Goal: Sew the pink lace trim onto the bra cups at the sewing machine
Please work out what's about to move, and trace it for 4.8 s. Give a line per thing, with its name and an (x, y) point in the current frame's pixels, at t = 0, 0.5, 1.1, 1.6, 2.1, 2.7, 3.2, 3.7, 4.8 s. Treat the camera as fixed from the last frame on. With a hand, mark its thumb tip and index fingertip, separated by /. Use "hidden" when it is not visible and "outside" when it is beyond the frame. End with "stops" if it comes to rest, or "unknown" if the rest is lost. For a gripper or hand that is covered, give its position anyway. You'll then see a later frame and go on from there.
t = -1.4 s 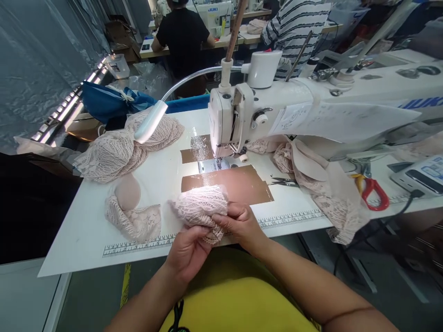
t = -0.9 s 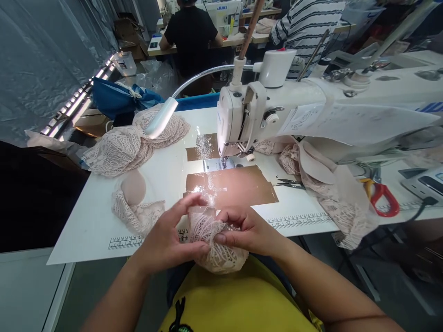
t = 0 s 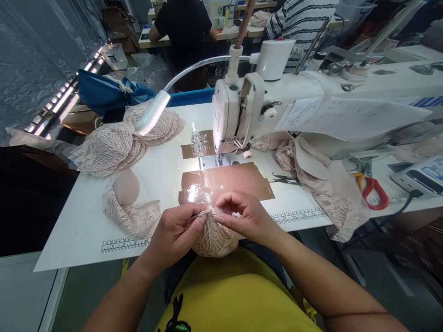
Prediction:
pink lace bra cup: (213, 234) (218, 231) (177, 161) (201, 177) (203, 182) (199, 171) (199, 169) (177, 188) (136, 204)
pink lace bra cup: (130, 206) (130, 206) (130, 206) (130, 206) (130, 206) (130, 206) (130, 206) (132, 205) (327, 194)
left hand: (206, 218)/(209, 221) (214, 214)/(213, 220) (188, 161)/(184, 169) (228, 187)/(218, 198) (220, 175)/(224, 172) (214, 169)/(221, 164) (214, 170)/(216, 158) (121, 188)/(117, 184) (158, 221)/(150, 200)
right hand: (214, 218)/(217, 213) (217, 211)/(223, 216) (245, 177)/(241, 180) (233, 184)/(226, 185) (231, 176)/(224, 175) (234, 175)/(223, 171) (232, 174)/(222, 170) (230, 173)/(222, 171) (262, 215)/(254, 214)

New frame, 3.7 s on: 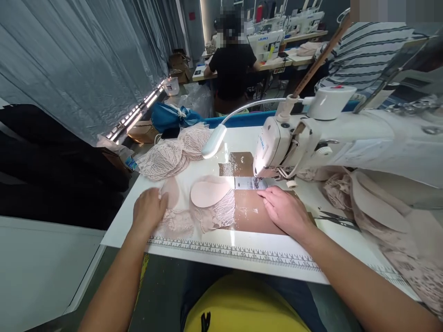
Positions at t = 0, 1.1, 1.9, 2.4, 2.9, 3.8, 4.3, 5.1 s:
pink lace bra cup: (212, 202) (176, 208) (170, 209) stops
pink lace bra cup: (173, 208) (408, 254) (250, 269) (245, 250) (249, 242) (247, 260) (251, 259) (218, 187)
left hand: (169, 193)/(166, 189) (194, 230)/(189, 209) (230, 275)/(237, 217) (228, 256)/(233, 236) (222, 235)/(240, 228) (247, 252)/(244, 246) (250, 230)/(248, 238) (244, 190)/(241, 199)
right hand: (267, 198)/(258, 194) (308, 253)/(298, 250) (251, 264)/(247, 258) (265, 236)/(267, 232) (264, 235)/(270, 245) (254, 237)/(259, 246) (255, 231)/(263, 239) (284, 207)/(280, 210)

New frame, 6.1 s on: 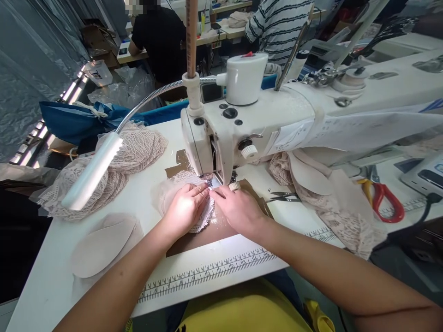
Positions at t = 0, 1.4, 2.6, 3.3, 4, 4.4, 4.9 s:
pink lace bra cup: (187, 200) (207, 242) (204, 233) (196, 220) stops
left hand: (208, 198)/(214, 192) (204, 250)/(218, 240) (210, 213)/(211, 192) (207, 218)/(207, 216) (204, 223)/(215, 219) (206, 227)/(218, 216) (205, 225)/(219, 215)

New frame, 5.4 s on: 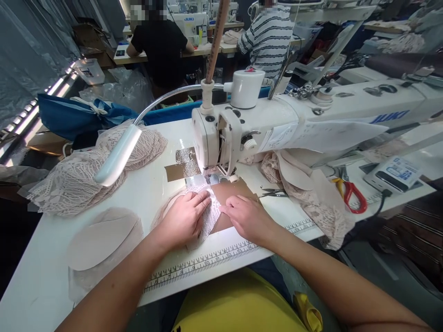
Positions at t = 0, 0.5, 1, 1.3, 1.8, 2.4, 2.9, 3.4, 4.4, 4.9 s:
pink lace bra cup: (192, 212) (185, 200) (177, 189) (175, 183) (181, 189) (191, 217) (192, 216) (190, 212) (185, 191) (182, 187)
left hand: (200, 214)/(211, 200) (193, 199)/(208, 186) (199, 196)/(211, 190) (198, 189)/(210, 183) (195, 190)/(197, 184) (207, 198)/(210, 188) (206, 201)/(210, 194) (203, 201)/(209, 189) (200, 196)/(209, 187) (203, 198)/(209, 188)
right hand: (228, 210)/(221, 211) (223, 201)/(218, 204) (221, 195)/(213, 196) (220, 192)/(209, 189) (221, 190)/(210, 191) (219, 192)/(211, 195) (219, 194)/(212, 196) (218, 193)/(211, 194) (219, 193)/(212, 195) (221, 191)/(211, 190)

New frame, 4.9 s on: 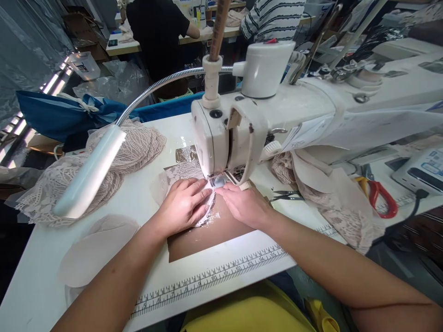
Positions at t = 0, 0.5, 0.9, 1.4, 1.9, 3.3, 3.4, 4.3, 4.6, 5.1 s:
pink lace bra cup: (98, 252) (98, 252) (98, 252) (98, 252) (98, 252) (98, 252) (98, 252) (98, 252) (95, 270) (204, 269)
pink lace bra cup: (183, 192) (185, 191) (183, 190) (183, 190) (182, 189) (176, 184) (175, 184) (166, 181) (155, 185) (155, 185)
left hand: (207, 205)/(213, 192) (207, 207)/(217, 197) (211, 208)/(216, 194) (199, 213)/(207, 210) (210, 211)/(214, 205) (207, 201)/(213, 193) (206, 199)/(212, 191) (169, 194)/(167, 174) (96, 235)/(87, 219) (194, 239)/(197, 210)
right hand: (227, 195)/(216, 194) (225, 199)/(215, 197) (225, 197)/(216, 193) (224, 198)/(214, 195) (222, 203)/(215, 203) (225, 199)/(215, 194) (224, 198)/(215, 193) (226, 196)/(213, 196) (226, 197)/(214, 198) (225, 204)/(221, 208)

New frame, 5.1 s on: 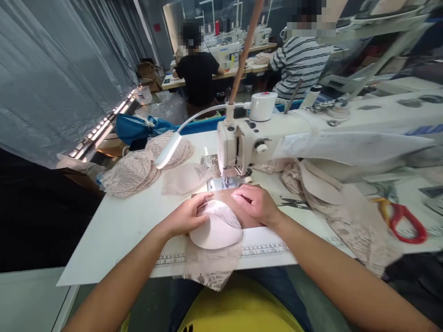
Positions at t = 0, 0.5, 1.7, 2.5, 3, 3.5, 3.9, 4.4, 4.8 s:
pink lace bra cup: (213, 238) (218, 221) (217, 213) (213, 209) (211, 208) (212, 207) (211, 202) (211, 195) (211, 189)
left hand: (208, 216)/(213, 197) (216, 194)/(219, 192) (220, 198)/(226, 186) (220, 197)/(224, 194) (218, 198)/(229, 196) (220, 196)/(230, 192) (220, 193)/(231, 191) (220, 194)/(227, 188) (221, 203)/(229, 193)
right hand: (236, 196)/(232, 201) (233, 208)/(235, 213) (235, 195)/(234, 196) (239, 196)/(234, 200) (237, 197)/(231, 198) (237, 195)/(230, 195) stops

